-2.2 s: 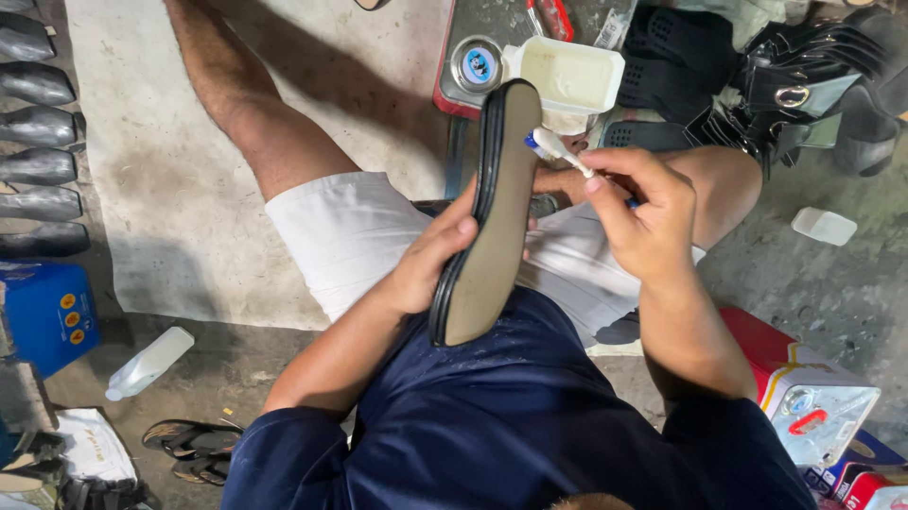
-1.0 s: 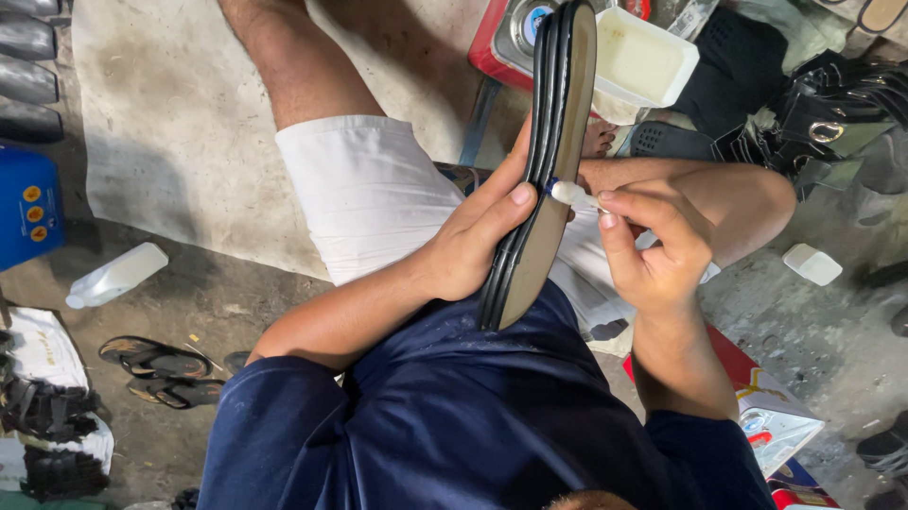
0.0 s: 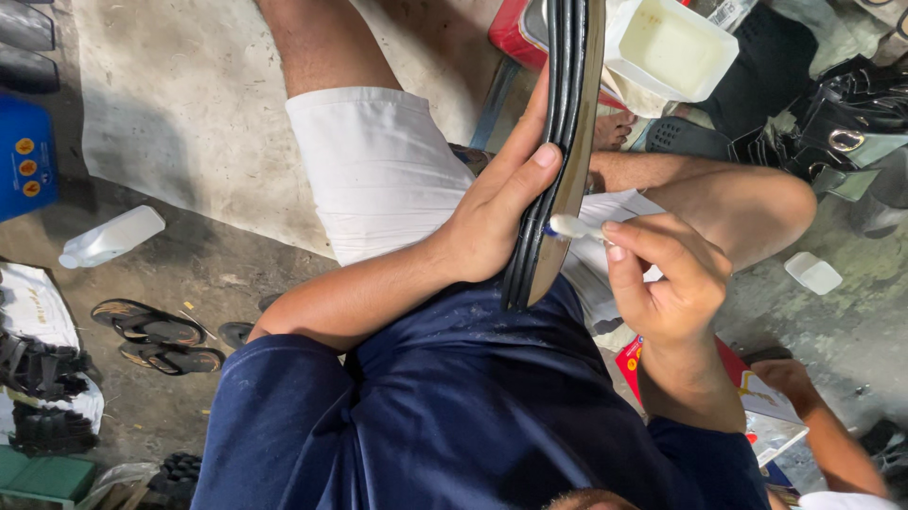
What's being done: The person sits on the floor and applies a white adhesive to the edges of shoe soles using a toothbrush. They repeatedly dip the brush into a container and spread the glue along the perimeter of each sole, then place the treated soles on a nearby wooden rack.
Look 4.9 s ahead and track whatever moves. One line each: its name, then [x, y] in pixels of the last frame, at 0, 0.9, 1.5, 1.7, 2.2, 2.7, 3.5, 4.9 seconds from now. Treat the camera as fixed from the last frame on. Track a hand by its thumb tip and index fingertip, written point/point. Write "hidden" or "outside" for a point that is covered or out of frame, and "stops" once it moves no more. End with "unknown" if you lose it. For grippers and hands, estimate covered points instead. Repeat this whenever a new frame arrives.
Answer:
white and blue toothbrush: [596, 234] [709, 82] [664, 165] [585, 220] [567, 219] [573, 228] [578, 236] [761, 126]
stack of tan black-edged soles: [563, 142] [510, 131] [527, 110] [540, 123] [537, 129] [538, 150] [540, 175] [612, 71]
left hand: [552, 150]/[547, 69] [487, 101]/[531, 89] [507, 93]/[537, 59] [527, 106]/[549, 65] [524, 106]/[536, 73] [529, 113]/[550, 92] [537, 123]/[567, 188] [578, 170]/[585, 74]
right hand: [615, 233]/[616, 227] [726, 111]/[722, 91] [671, 174]/[674, 167] [597, 220]/[601, 210] [579, 219]/[585, 211] [589, 224]/[594, 218] [587, 229]/[593, 220] [751, 147]/[785, 120]

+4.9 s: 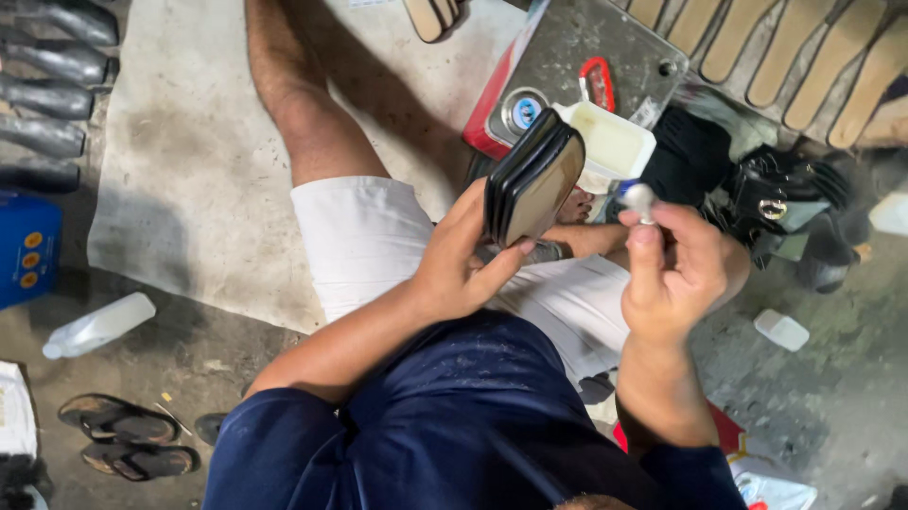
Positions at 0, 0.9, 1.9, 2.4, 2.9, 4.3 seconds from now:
white and blue toothbrush: [645, 213] [605, 212] [682, 158] [641, 178] [599, 223] [545, 279]
stack of tan black-edged soles: [535, 177] [538, 196] [520, 247] [481, 240] [531, 233] [514, 216]
left hand: [521, 246]/[516, 179] [519, 263]/[521, 178] [487, 237]/[510, 194] [440, 189]/[510, 204] [503, 234]/[535, 204] [483, 199]/[515, 175]
right hand: [642, 227]/[660, 208] [611, 218]/[619, 209] [686, 169]/[694, 155] [655, 196]/[649, 188] [606, 237]/[612, 222] [559, 277]/[559, 268]

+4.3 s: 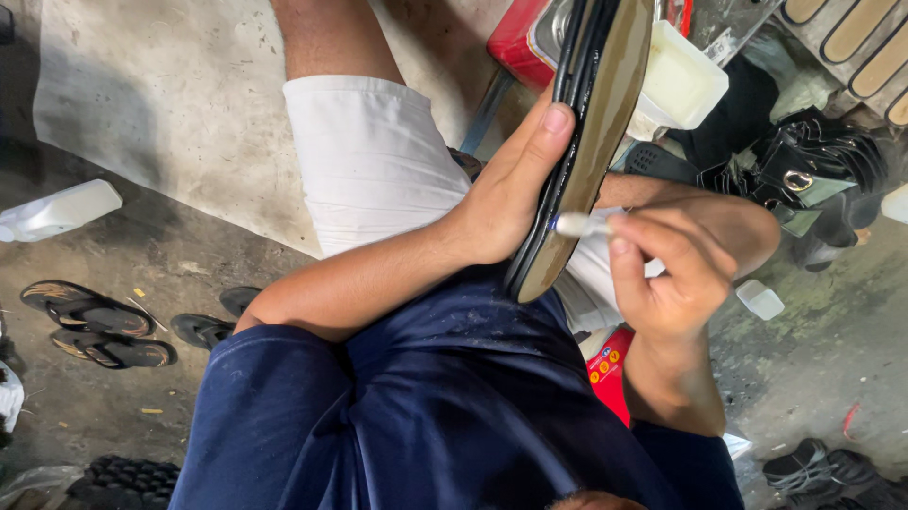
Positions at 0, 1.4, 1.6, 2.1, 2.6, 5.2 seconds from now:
white and blue toothbrush: [602, 228] [582, 254] [606, 250] [565, 245] [645, 234] [856, 131]
stack of tan black-edged soles: [585, 142] [555, 156] [555, 160] [568, 146] [615, 128] hidden
left hand: [554, 113]/[595, 84] [543, 77]/[594, 137] [549, 74]/[604, 155] [538, 74]/[595, 139] [578, 69]/[632, 123] unknown
right hand: [619, 227]/[623, 218] [594, 249]/[592, 247] [611, 241]/[616, 236] [596, 237]/[593, 232] [691, 229]/[701, 224] [850, 147]/[869, 133]

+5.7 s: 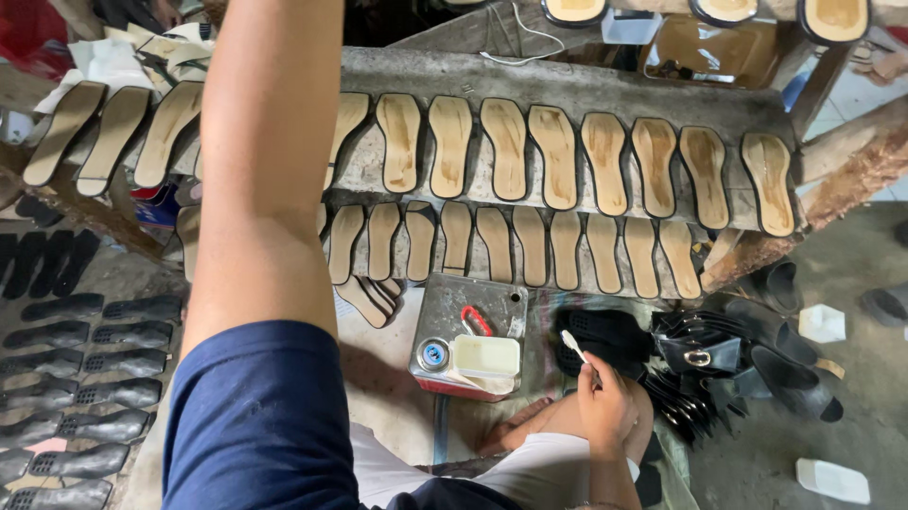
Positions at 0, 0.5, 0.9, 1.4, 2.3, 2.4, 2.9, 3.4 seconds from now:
white and blue toothbrush: [582, 356] [604, 350] [568, 339] [523, 348] [475, 396] [473, 404] [463, 433] [453, 458]
stack of tan soles with heel line: hidden [375, 281] [439, 432] [422, 443] [432, 436] [431, 435] [428, 419] [418, 414]
right hand: [584, 361]/[587, 350] [608, 363]/[610, 353] [575, 351]/[569, 337] [530, 355]/[522, 350] [482, 400]/[481, 391] [478, 406]/[477, 398] [468, 429]/[466, 423] [460, 451]/[457, 444]

